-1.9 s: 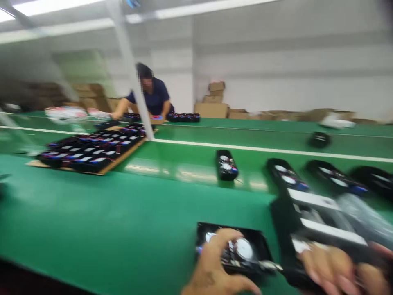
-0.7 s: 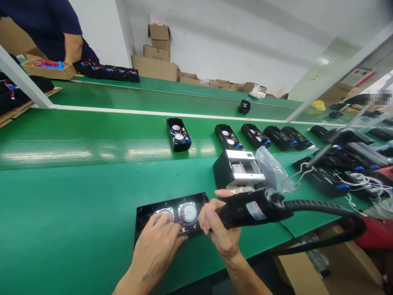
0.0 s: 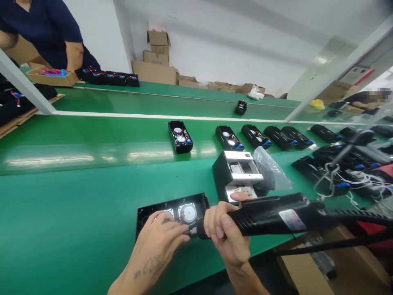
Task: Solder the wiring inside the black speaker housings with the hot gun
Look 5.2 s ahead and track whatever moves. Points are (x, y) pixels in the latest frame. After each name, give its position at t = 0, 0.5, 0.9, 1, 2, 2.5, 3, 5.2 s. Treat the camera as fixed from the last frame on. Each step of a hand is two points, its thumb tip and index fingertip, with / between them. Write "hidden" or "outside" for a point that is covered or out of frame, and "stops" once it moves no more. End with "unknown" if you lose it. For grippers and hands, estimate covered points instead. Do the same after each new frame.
black corded electric screwdriver: (261, 217) (289, 236) (274, 245) (275, 245) (252, 217) (244, 220) (223, 239) (279, 213)
black speaker housing: (173, 219) (173, 219) (173, 219) (173, 219) (172, 219) (172, 220) (171, 220) (143, 131)
black speaker housing: hidden hidden hidden hidden hidden hidden (2, 209) (129, 222)
left hand: (187, 234)/(190, 227) (184, 253)/(191, 253) (183, 255)/(185, 257) (183, 254)/(184, 257) (184, 230)/(179, 235) (184, 231)/(180, 235) (184, 236)/(180, 239) (183, 221)/(187, 205)
right hand: (227, 214)/(236, 196) (253, 232)/(261, 207) (260, 241)/(267, 215) (260, 242)/(267, 216) (216, 212)/(225, 199) (206, 214)/(213, 205) (186, 224)/(189, 230) (249, 205)/(258, 192)

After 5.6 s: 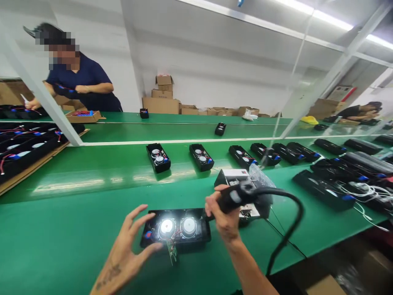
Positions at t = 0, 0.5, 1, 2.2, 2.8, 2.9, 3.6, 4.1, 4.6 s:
black corded electric screwdriver: (232, 198) (203, 193) (231, 206) (244, 212) (274, 216) (257, 203) stops
black speaker housing: (176, 228) (174, 229) (177, 240) (180, 244) (177, 234) (179, 233) (179, 232) (184, 236) (179, 220)
left hand: (155, 240)/(154, 217) (151, 244)/(153, 212) (159, 256)/(159, 227) (164, 258)/(165, 233) (156, 256)/(157, 231) (159, 255)/(159, 237) (164, 251)/(164, 236) (158, 258)/(168, 254) (168, 236)/(163, 225)
right hand: (208, 197)/(217, 191) (184, 196)/(193, 193) (208, 200)/(217, 197) (216, 202)/(225, 201) (254, 215)/(277, 206) (250, 228)/(274, 217) (184, 242)/(176, 249) (182, 258)/(173, 260) (173, 233)/(171, 224)

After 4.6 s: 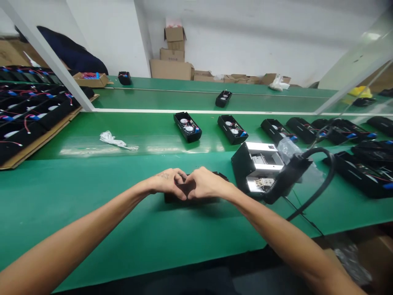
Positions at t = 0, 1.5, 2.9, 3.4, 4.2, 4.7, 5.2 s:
black corded electric screwdriver: (287, 179) (287, 179) (287, 179) (303, 186) (258, 190) (225, 193) (239, 194)
black speaker housing: (195, 188) (194, 188) (196, 200) (189, 201) (201, 200) (199, 199) (195, 200)
left hand: (185, 200)/(180, 190) (186, 199)/(179, 190) (178, 214)/(184, 213) (176, 212)/(180, 213) (195, 212)/(197, 215) (193, 209)/(201, 203) (192, 209)/(193, 208)
right hand: (190, 198)/(188, 190) (188, 198)/(188, 192) (272, 192)/(300, 185) (284, 181)/(291, 175) unknown

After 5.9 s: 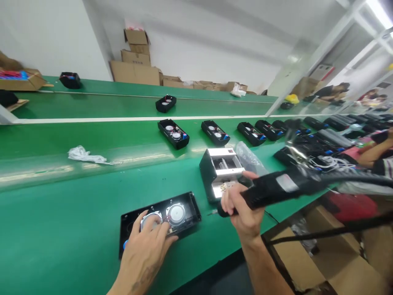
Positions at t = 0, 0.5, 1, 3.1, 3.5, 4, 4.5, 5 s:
black corded electric screwdriver: (264, 192) (227, 204) hidden (242, 184) stops
black speaker housing: (160, 222) (156, 224) (153, 224) (130, 142) stops
black speaker housing: hidden hidden outside (37, 271) (150, 228) (147, 236) (158, 228) (159, 220)
left hand: (173, 232)/(167, 232) (172, 231)/(166, 239) (171, 231)/(168, 240) (126, 236)/(131, 211) (129, 262)/(144, 250) (107, 263)/(106, 245) (142, 252)/(143, 245) (146, 246)/(142, 241)
right hand: (229, 187)/(241, 172) (187, 208)/(197, 191) unknown

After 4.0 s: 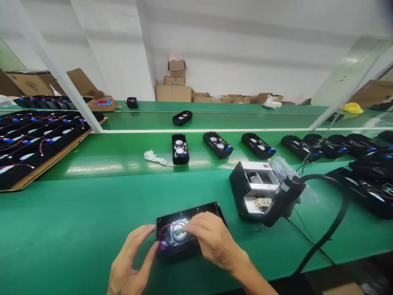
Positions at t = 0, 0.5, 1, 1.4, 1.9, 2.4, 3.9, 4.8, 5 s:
black corded electric screwdriver: (283, 201) (283, 201) (283, 201) (283, 201) (283, 201) (283, 201) (301, 217) (282, 215) (331, 215)
black speaker housing: (190, 229) (193, 227) (196, 219) (189, 215) (189, 215) (189, 214) (199, 223) stops
left hand: (155, 244)/(155, 229) (175, 247)/(177, 242) (181, 242)/(178, 237) (179, 227)/(172, 220) (179, 228)/(172, 222) (179, 227)/(171, 221) (183, 237)/(184, 238) stops
right hand: (193, 231)/(183, 233) (200, 246)/(190, 250) (191, 240)/(184, 233) (184, 225)/(183, 219) (185, 227)/(185, 221) (184, 225)/(184, 220) (260, 209)/(272, 194) (243, 211)/(254, 196) (294, 201)/(306, 185)

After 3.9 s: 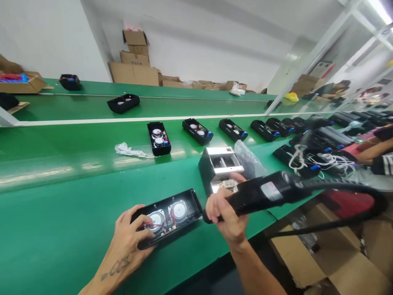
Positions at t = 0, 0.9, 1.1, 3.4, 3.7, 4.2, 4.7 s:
black corded electric screwdriver: (252, 197) (236, 198) (274, 191) (230, 215) (278, 179) (243, 207) (236, 204)
black speaker housing: (166, 218) (164, 220) (166, 220) (162, 219) (160, 219) (159, 224) (160, 224)
left hand: (150, 237)/(151, 238) (151, 239)/(152, 240) (151, 237)/(152, 239) (148, 237)/(148, 237) (165, 238)/(166, 223) (174, 228)/(179, 220) (181, 228)/(180, 219)
right hand: (218, 195)/(229, 178) (202, 201)/(213, 183) (245, 182)/(256, 165) (183, 213)/(195, 194) (251, 166)/(263, 167) (211, 207)/(218, 195) (202, 206)/(209, 193)

